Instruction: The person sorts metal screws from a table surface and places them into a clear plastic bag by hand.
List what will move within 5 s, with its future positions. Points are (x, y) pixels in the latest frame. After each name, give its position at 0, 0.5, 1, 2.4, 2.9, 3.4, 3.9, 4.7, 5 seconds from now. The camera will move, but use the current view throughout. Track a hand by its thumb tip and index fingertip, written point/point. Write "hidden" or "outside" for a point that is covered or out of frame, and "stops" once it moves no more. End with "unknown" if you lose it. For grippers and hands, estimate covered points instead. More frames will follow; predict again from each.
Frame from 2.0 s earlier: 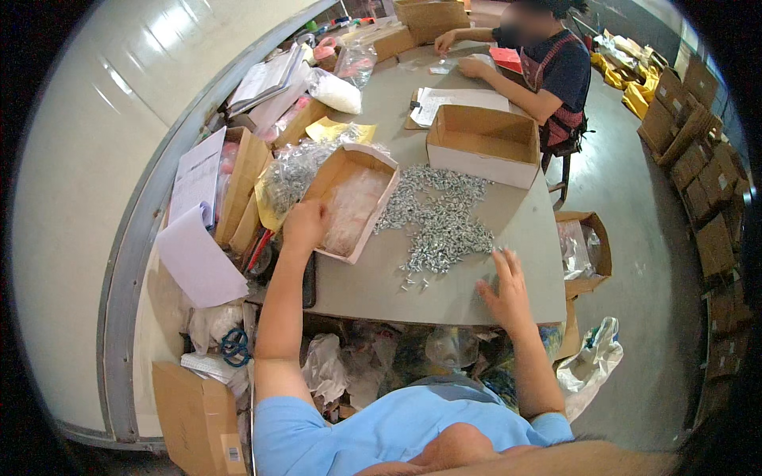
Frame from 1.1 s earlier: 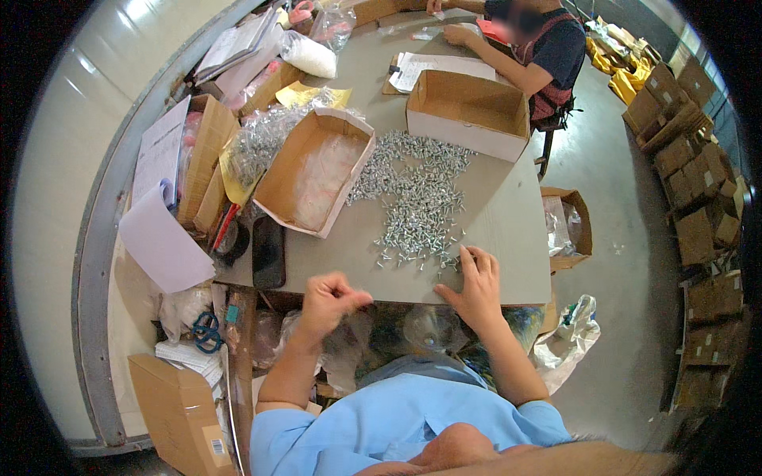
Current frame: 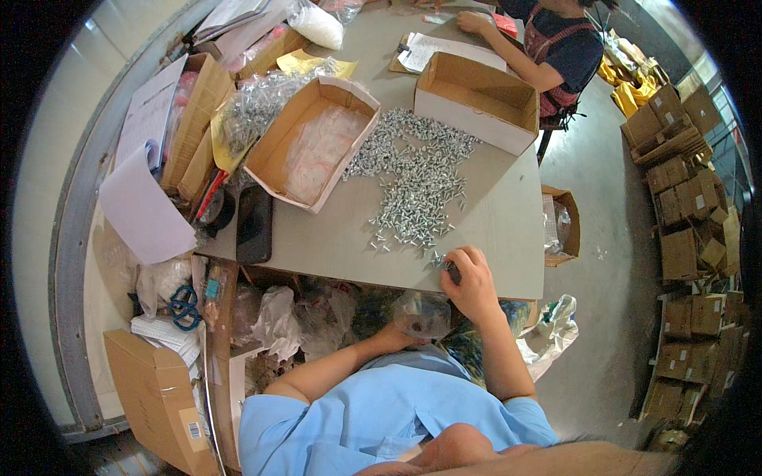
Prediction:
small clear plastic bag: (413, 333) (417, 333) (419, 333) (420, 331) (419, 332) (419, 331) (419, 331) (413, 328) (373, 316)
small bunch of metal screws: (446, 264) (447, 286) (427, 301) hidden hidden hidden hidden hidden hidden
left hand: (429, 342)/(424, 330) (433, 339)/(429, 325) (434, 338)/(430, 327) (435, 342)/(430, 323) (434, 342)/(432, 329) (436, 341)/(433, 328) (436, 340)/(436, 324) (431, 335)/(424, 328) (383, 338)/(383, 316)
right hand: (448, 272)/(451, 258) (440, 290)/(441, 277) (429, 297)/(428, 283) (440, 237)/(441, 226) (433, 291)/(431, 281) (432, 261)/(437, 244) (434, 260)/(434, 243) (441, 300)/(438, 295) (417, 322)/(410, 312)

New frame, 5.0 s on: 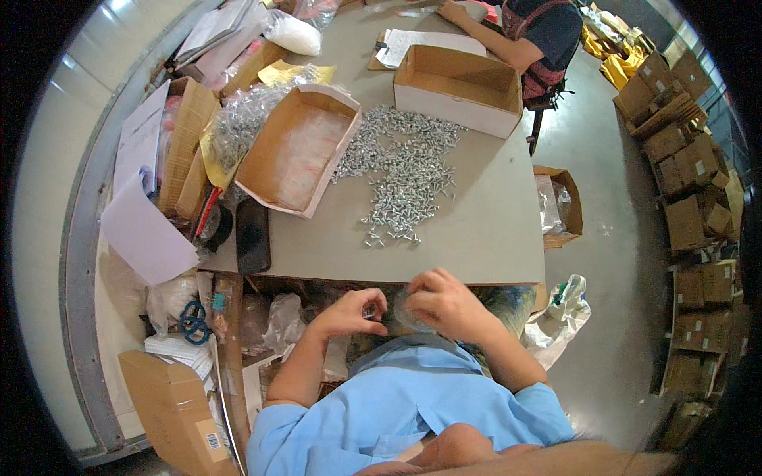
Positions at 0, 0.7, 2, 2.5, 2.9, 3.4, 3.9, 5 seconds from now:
small clear plastic bag: (375, 314) (421, 312) hidden hidden hidden hidden hidden hidden
small clear plastic bag: hidden hidden (287, 173) (291, 186) (361, 284) (378, 312) (411, 328) (430, 327)
small bunch of metal screws: hidden hidden hidden hidden (406, 235) (439, 251) (426, 254) (418, 282)
left hand: (387, 335)/(385, 313) (417, 299)/(414, 292) (284, 169)/(275, 166) (309, 189)/(296, 185) (357, 272)/(363, 274) (383, 310)/(376, 311) (417, 342)/(416, 327) (444, 335)/(441, 324)
right hand: (416, 316)/(408, 307) (427, 303)/(431, 293) (440, 273)/(445, 269) (443, 263)/(440, 250) (421, 258)/(403, 231) (440, 272)/(438, 239) (426, 258)/(426, 245) (416, 281)/(415, 269)

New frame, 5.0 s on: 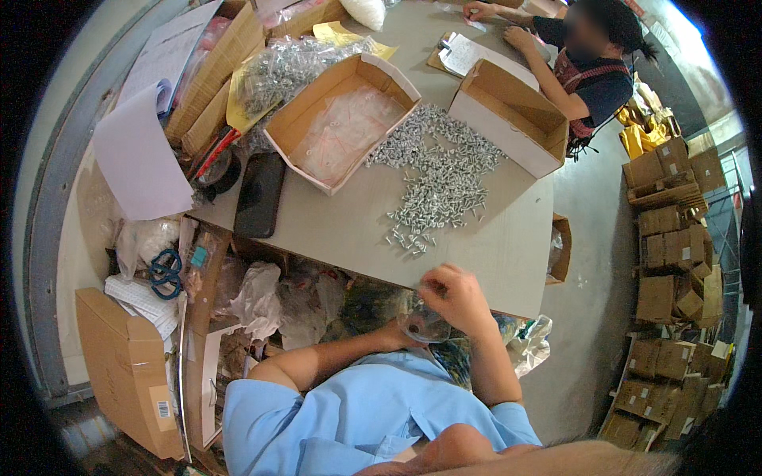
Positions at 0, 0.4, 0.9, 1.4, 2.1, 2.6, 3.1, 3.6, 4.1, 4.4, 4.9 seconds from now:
small clear plastic bag: (412, 334) (414, 333) (414, 333) (414, 334) (414, 333) (409, 332) (384, 324) (413, 326) (417, 322) (359, 190) hidden
left hand: (425, 346)/(423, 334) (427, 346)/(426, 332) (428, 347)/(428, 334) (430, 347)/(427, 337) (430, 346)/(427, 333) (428, 339)/(427, 330) (395, 337)/(397, 321) (407, 319)/(409, 305) (414, 303)/(406, 298) (344, 169)/(340, 173) (310, 142)/(308, 136)
right hand: (426, 290)/(428, 277) (420, 255)/(424, 245) (434, 261)/(437, 248) (431, 240)/(433, 234) (415, 249)/(419, 237) (436, 314)/(437, 305) (428, 312)/(428, 306) (419, 329)/(421, 319) (428, 317)/(432, 311) (451, 293)/(457, 290) (454, 275)/(459, 262)

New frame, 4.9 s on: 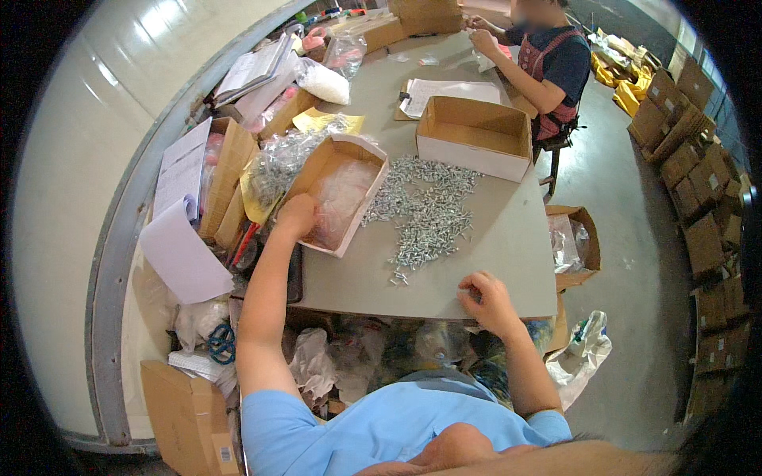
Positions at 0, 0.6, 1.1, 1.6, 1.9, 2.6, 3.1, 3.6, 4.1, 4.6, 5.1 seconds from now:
small clear plastic bag: (321, 217) (328, 239) (400, 351) (438, 367) (441, 364) (445, 362) stops
small bunch of metal screws: hidden hidden (455, 289) (463, 285) (465, 288) (456, 293) (450, 308) hidden hidden hidden hidden
left hand: (317, 218)/(314, 214) (326, 234)/(327, 232) (406, 351)/(403, 350) (450, 378)/(450, 360) (456, 371)/(453, 356) (461, 371)/(461, 361) stops
right hand: (462, 297)/(464, 283) (426, 312)/(434, 268) (462, 306)/(467, 274) (475, 295)/(464, 272) (468, 292)/(460, 278) (451, 293)/(452, 278) (448, 310)/(448, 303) (458, 267)/(458, 255) (453, 299)/(448, 289) (446, 276)/(443, 265) (446, 322)/(443, 311)

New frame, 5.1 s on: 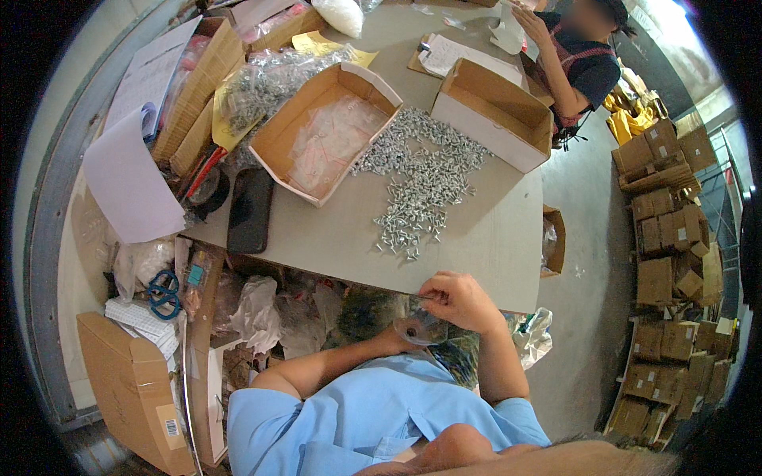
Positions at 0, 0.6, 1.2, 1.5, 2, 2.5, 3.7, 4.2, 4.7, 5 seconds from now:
small clear plastic bag: (411, 338) (412, 336) (402, 333) (378, 325) (410, 327) (410, 326) hidden hidden hidden hidden
small clear plastic bag: hidden hidden hidden hidden hidden hidden (329, 159) (371, 315) (393, 338) (405, 340)
left hand: (424, 348)/(422, 337) (422, 349)/(423, 336) (417, 343)/(417, 330) (383, 350)/(389, 330) (400, 314)/(401, 306) (409, 309)/(406, 306) (329, 157)/(332, 157) (374, 314)/(376, 310) (401, 352)/(402, 338) (421, 352)/(418, 332)
right hand: (429, 301)/(427, 288) (421, 275)/(425, 269) (425, 306)/(428, 298) (395, 340)/(394, 329) (412, 325)/(420, 317) (420, 320)/(425, 314) (451, 248)/(449, 215) (449, 289)/(443, 262) (449, 281)/(449, 264) (456, 278)/(455, 262)

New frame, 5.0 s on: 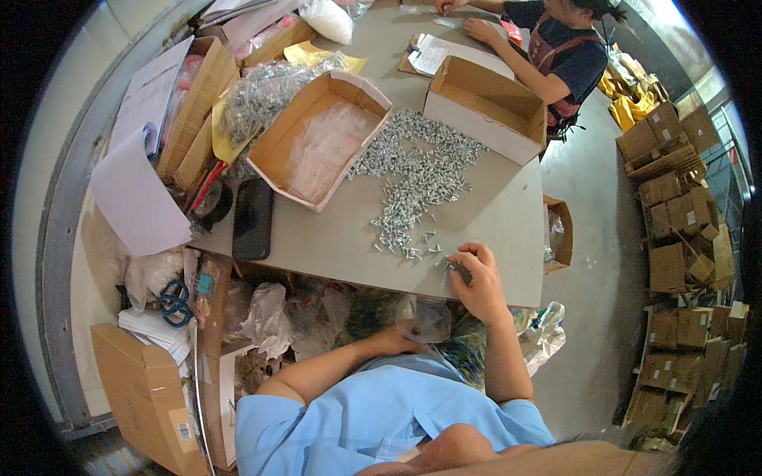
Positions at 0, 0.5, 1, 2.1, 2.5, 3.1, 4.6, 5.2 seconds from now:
right hand: (456, 275)/(454, 259) (447, 274)/(447, 267) (505, 264)/(506, 257) (442, 261)/(445, 249) (439, 262)/(438, 246) (427, 303)/(424, 292) (405, 251)/(416, 237) (429, 303)/(433, 295)

